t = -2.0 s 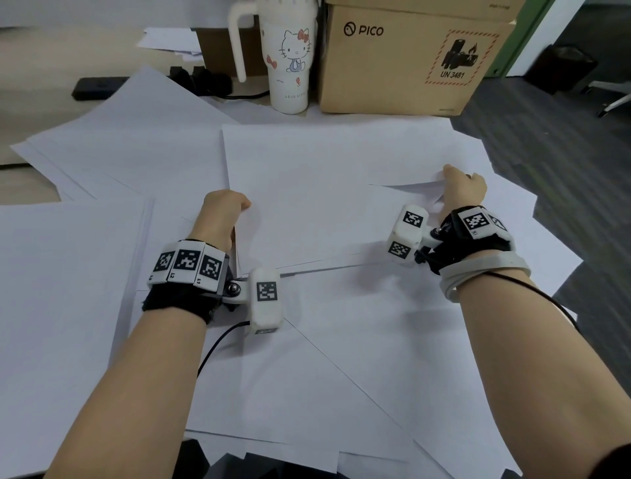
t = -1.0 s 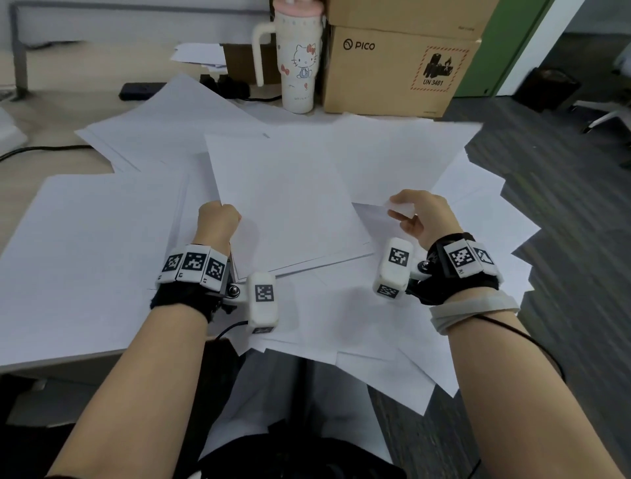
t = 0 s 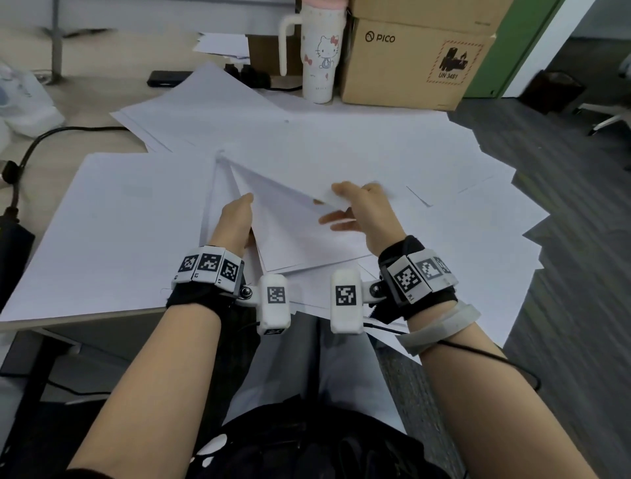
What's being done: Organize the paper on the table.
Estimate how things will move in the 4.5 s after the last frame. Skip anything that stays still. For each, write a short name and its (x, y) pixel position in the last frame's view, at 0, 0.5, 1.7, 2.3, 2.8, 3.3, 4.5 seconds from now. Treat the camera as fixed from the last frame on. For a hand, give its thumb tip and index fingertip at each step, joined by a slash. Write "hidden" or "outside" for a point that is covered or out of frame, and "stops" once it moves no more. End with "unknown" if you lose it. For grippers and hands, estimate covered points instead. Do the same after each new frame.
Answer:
stack of white paper: (291, 232) (284, 240) (286, 169) (308, 120) (321, 101) (319, 115) (108, 186)
white paper sheet: (325, 163) (283, 181) hidden hidden hidden hidden hidden
left hand: (251, 197)/(261, 203) (264, 216)/(269, 213) (257, 188)/(253, 165) (251, 171)/(246, 146) (258, 123)/(248, 110) (246, 135)/(255, 138) (27, 219)/(23, 201)
right hand: (334, 186)/(327, 198) (299, 219)/(295, 242) (361, 215)/(370, 200) (359, 173)/(364, 167) (367, 177)/(372, 157) (356, 188)/(359, 173) (183, 217)/(192, 221)

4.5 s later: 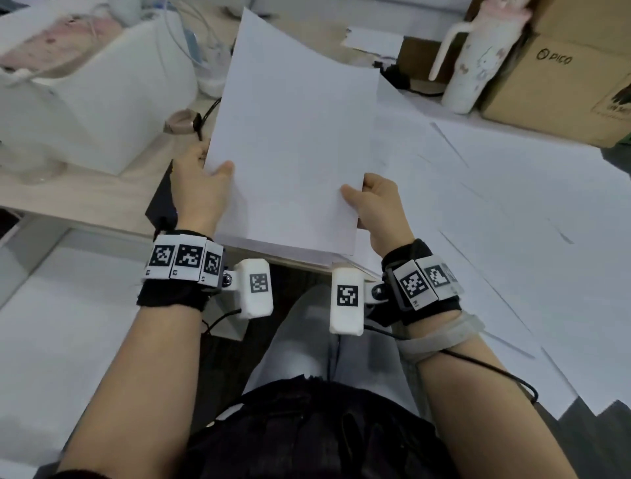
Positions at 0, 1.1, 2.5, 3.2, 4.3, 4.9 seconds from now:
stack of white paper: (294, 148) (288, 189) (251, 183) stops
stack of white paper: hidden hidden (437, 239) (440, 246) (502, 204) (481, 194)
left hand: (230, 161)/(227, 146) (235, 188)/(238, 163) (381, 205)/(373, 177) (388, 210)/(383, 185) (467, 156)/(457, 143) (482, 209)/(439, 174)
right hand: (343, 190)/(343, 195) (355, 208)/(361, 199) (500, 252)/(508, 239) (510, 265)/(504, 267) (528, 234)/(515, 246) (481, 247)/(474, 239)

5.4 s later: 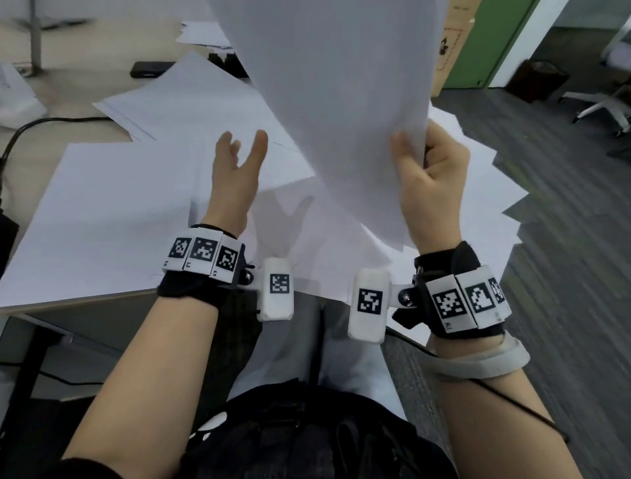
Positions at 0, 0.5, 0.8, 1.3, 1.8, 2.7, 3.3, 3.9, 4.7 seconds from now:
stack of white paper: (345, 99) (356, 97) (358, 99) (355, 113) (299, 101) (184, 115) (156, 109) (267, 177) (339, 124)
white paper sheet: hidden hidden hidden hidden hidden (315, 192) (328, 147) (333, 221) hidden
left hand: (259, 132)/(232, 130) (273, 120)/(273, 119) (282, 126)/(282, 123) (293, 156)/(291, 151) (254, 147)/(257, 148) (161, 158)/(161, 153) (138, 154)/(144, 146) (269, 203)/(280, 191) (284, 164)/(272, 173)
right hand: (396, 138)/(403, 162) (392, 157)/(400, 154) (391, 161)/(398, 158) (377, 175)/(389, 168) (386, 172)/(387, 172) (315, 205)/(325, 200) (332, 194)/(319, 188) (359, 203)/(359, 209) (393, 161)/(391, 156)

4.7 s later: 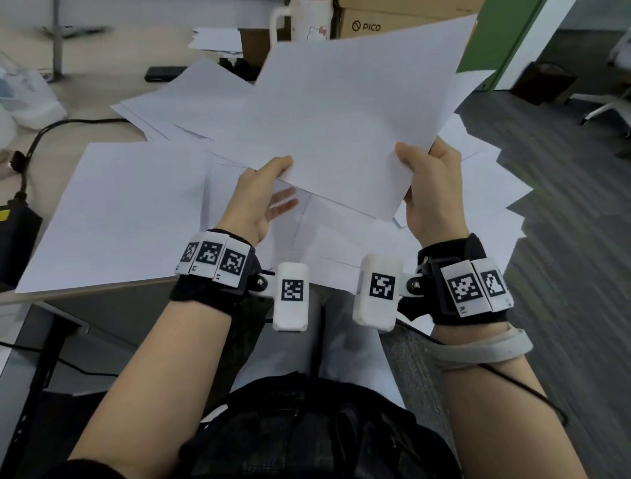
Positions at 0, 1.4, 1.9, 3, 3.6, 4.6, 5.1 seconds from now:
stack of white paper: (345, 119) (336, 100) (361, 91) (340, 124) (332, 149) (328, 168) (336, 158)
white paper sheet: hidden hidden hidden (225, 94) (227, 89) (320, 131) (335, 140)
left hand: (292, 159)/(280, 168) (304, 115)/(288, 101) (315, 106)/(310, 108) (247, 137)/(226, 137) (237, 129)/(237, 119) (268, 152)/(260, 124) (292, 164)/(283, 143)
right hand: (397, 153)/(395, 148) (408, 193)/(410, 177) (396, 176)/(399, 163) (372, 158)/(372, 157) (368, 165)/(368, 167) (376, 167)/(371, 172) (365, 160)/(370, 165)

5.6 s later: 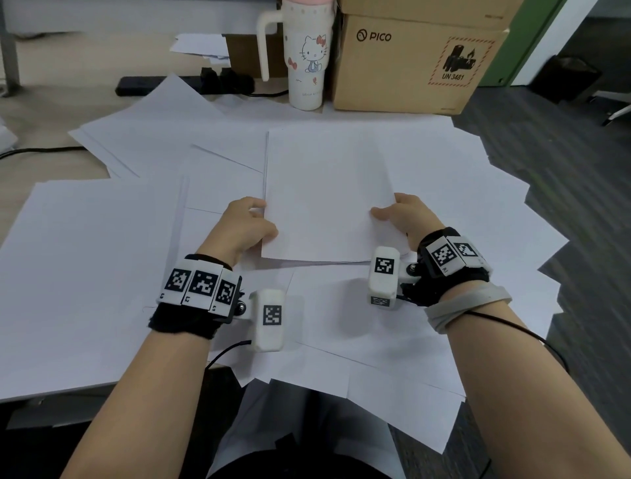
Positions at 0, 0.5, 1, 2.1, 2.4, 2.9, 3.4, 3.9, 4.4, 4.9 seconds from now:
stack of white paper: (325, 196) (347, 171) (342, 174) (343, 176) (342, 185) (341, 242) (318, 231) (330, 234) (321, 171) (332, 145)
white paper sheets: (232, 136) (252, 134) (269, 115) (223, 62) (224, 75) (282, 111) (313, 238) hidden hidden hidden
left hand: (272, 230)/(265, 204) (261, 176)/(239, 167) (270, 153)/(271, 165) (240, 139)/(246, 136) (220, 112)/(231, 103) (196, 76)/(197, 55) (242, 210)/(246, 188) (262, 222)/(276, 220) (237, 195)/(246, 184) (232, 161)/(231, 156)
right hand: (372, 210)/(372, 207) (391, 196)/(390, 184) (388, 198)/(385, 195) (385, 198)/(383, 191) (383, 208)/(381, 203) (387, 237)/(386, 230) (385, 239)/(381, 238) (380, 244)/(378, 234) (393, 219)/(387, 202) (401, 209)/(404, 192)

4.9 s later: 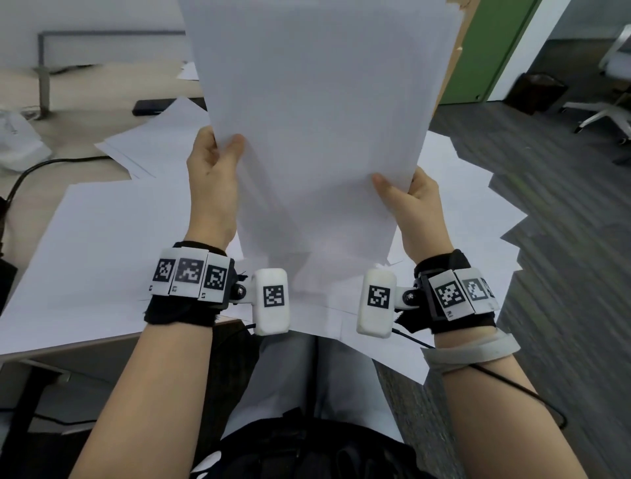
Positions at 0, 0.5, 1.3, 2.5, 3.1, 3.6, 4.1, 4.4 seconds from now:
stack of white paper: (315, 128) (319, 136) (322, 139) (387, 240) (371, 229) (352, 222) (349, 231) (348, 232)
white paper sheet: hidden hidden hidden (312, 240) (286, 218) (257, 206) (255, 210) (210, 145)
left hand: (240, 143)/(241, 137) (244, 135)/(249, 133) (266, 165)/(267, 168) (305, 250)/(312, 244) (279, 265)/(276, 244) (277, 249)/(276, 243) (260, 241)/(265, 225) (201, 182)/(199, 160)
right hand: (373, 179)/(374, 166) (358, 182)/(366, 169) (358, 209)/(361, 198) (432, 264)/(434, 272) (413, 255)/(419, 261) (395, 251)/(394, 256) stops

